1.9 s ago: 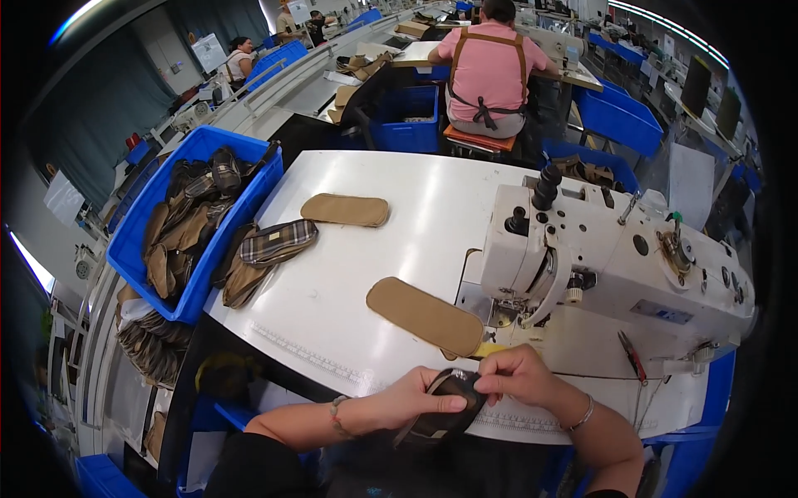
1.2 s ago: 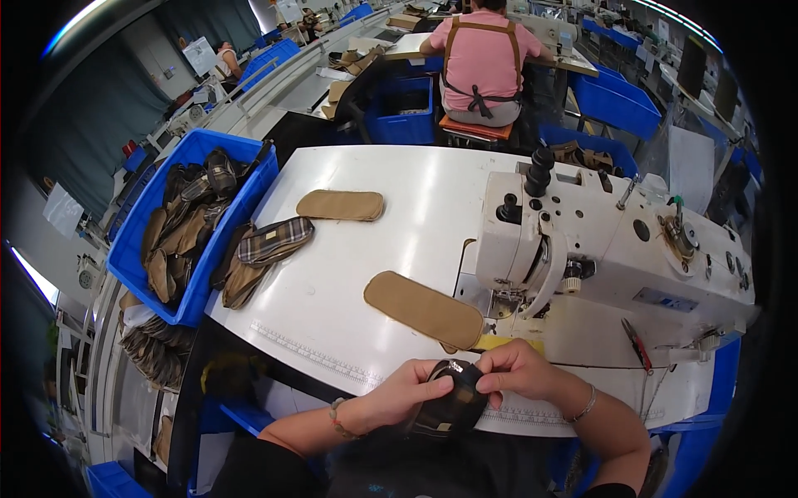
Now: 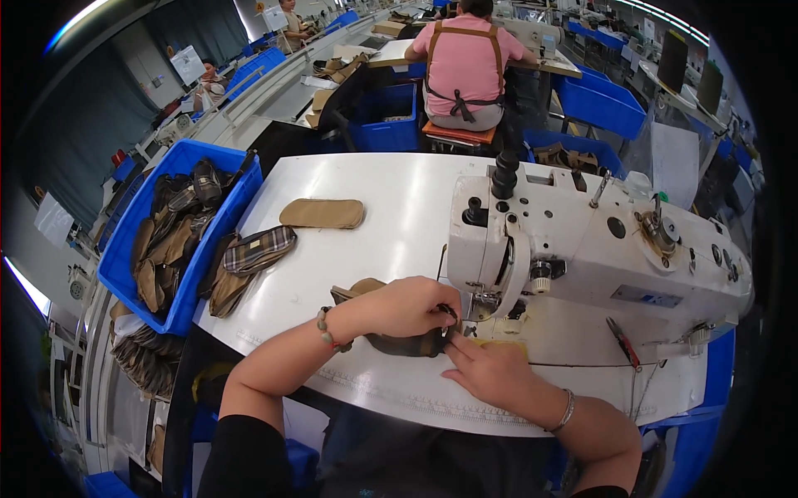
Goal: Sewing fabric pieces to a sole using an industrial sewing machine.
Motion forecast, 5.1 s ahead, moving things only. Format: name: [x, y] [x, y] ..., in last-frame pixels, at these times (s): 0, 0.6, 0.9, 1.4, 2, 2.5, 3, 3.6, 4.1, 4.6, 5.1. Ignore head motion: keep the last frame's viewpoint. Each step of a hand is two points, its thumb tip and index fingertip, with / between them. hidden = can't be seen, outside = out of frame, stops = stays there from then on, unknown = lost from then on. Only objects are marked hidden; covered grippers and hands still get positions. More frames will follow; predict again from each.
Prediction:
dark plaid fabric upper: [399, 341] [401, 338] [405, 340] [405, 338] [411, 348] [412, 348] [413, 336] [420, 320] [419, 324] [424, 319] [426, 317]
tan oval fabric sole: [368, 288] [368, 288] [368, 288] [368, 288] [371, 295] [368, 296] [376, 286] [384, 271] [382, 276] [383, 271] [380, 268]
left hand: [451, 323]/[453, 317] [457, 322]/[461, 317] [459, 313]/[459, 305] [461, 312]/[463, 305] [454, 319]/[456, 313] [454, 316]/[455, 309] [460, 298]/[463, 292] [463, 288]/[473, 272] [462, 289]/[467, 277] [469, 281]/[466, 270] [462, 278]/[464, 269]
right hand: [448, 377]/[450, 347] [468, 367]/[460, 351] [478, 353]/[473, 343] [471, 349]/[462, 337] [472, 362]/[468, 350] [476, 362]/[469, 345] [483, 353]/[473, 330] [487, 336]/[478, 313] [487, 344]/[479, 322] [494, 333]/[488, 309] [488, 333]/[481, 314]

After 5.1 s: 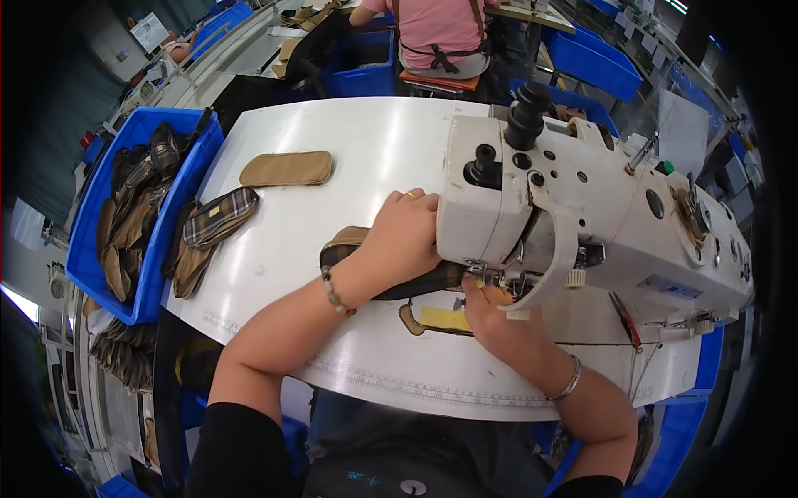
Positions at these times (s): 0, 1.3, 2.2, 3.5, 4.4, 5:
dark plaid fabric upper: [409, 286] [341, 257] [388, 309] [403, 332] [421, 337] [427, 331]
tan oval fabric sole: [353, 233] [353, 231] hidden [359, 340] [393, 332] [400, 318]
left hand: [449, 240]/[451, 230] [445, 279]/[454, 266] [444, 270]/[457, 252] [444, 274]/[453, 248] [449, 275]/[456, 251] [448, 261]/[454, 243]
right hand: [479, 303]/[471, 282] [478, 311]/[467, 285] [467, 306]/[471, 309] [461, 309]/[454, 300] [464, 331]/[453, 312] [465, 327]/[456, 302]

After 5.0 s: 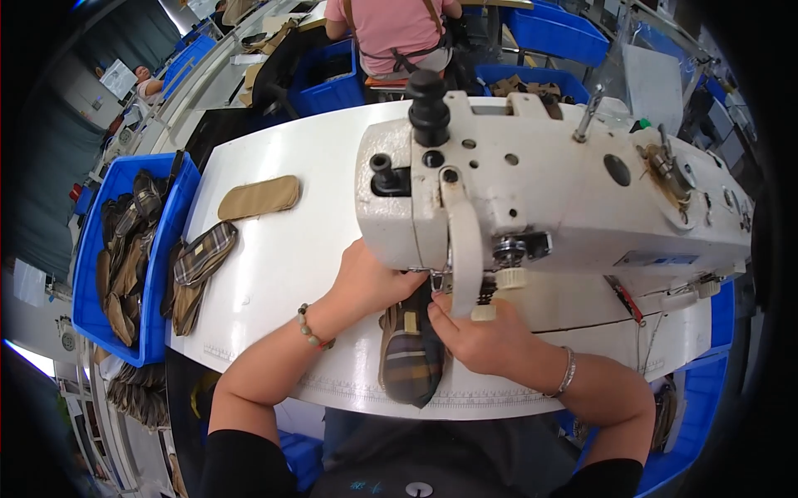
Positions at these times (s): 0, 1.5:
dark plaid fabric upper: [413, 339] [412, 300]
tan oval fabric sole: [387, 330] [383, 293]
left hand: [424, 267]/[428, 249] [409, 359]/[419, 330]
right hand: [451, 330]/[437, 307] [441, 364]/[439, 349]

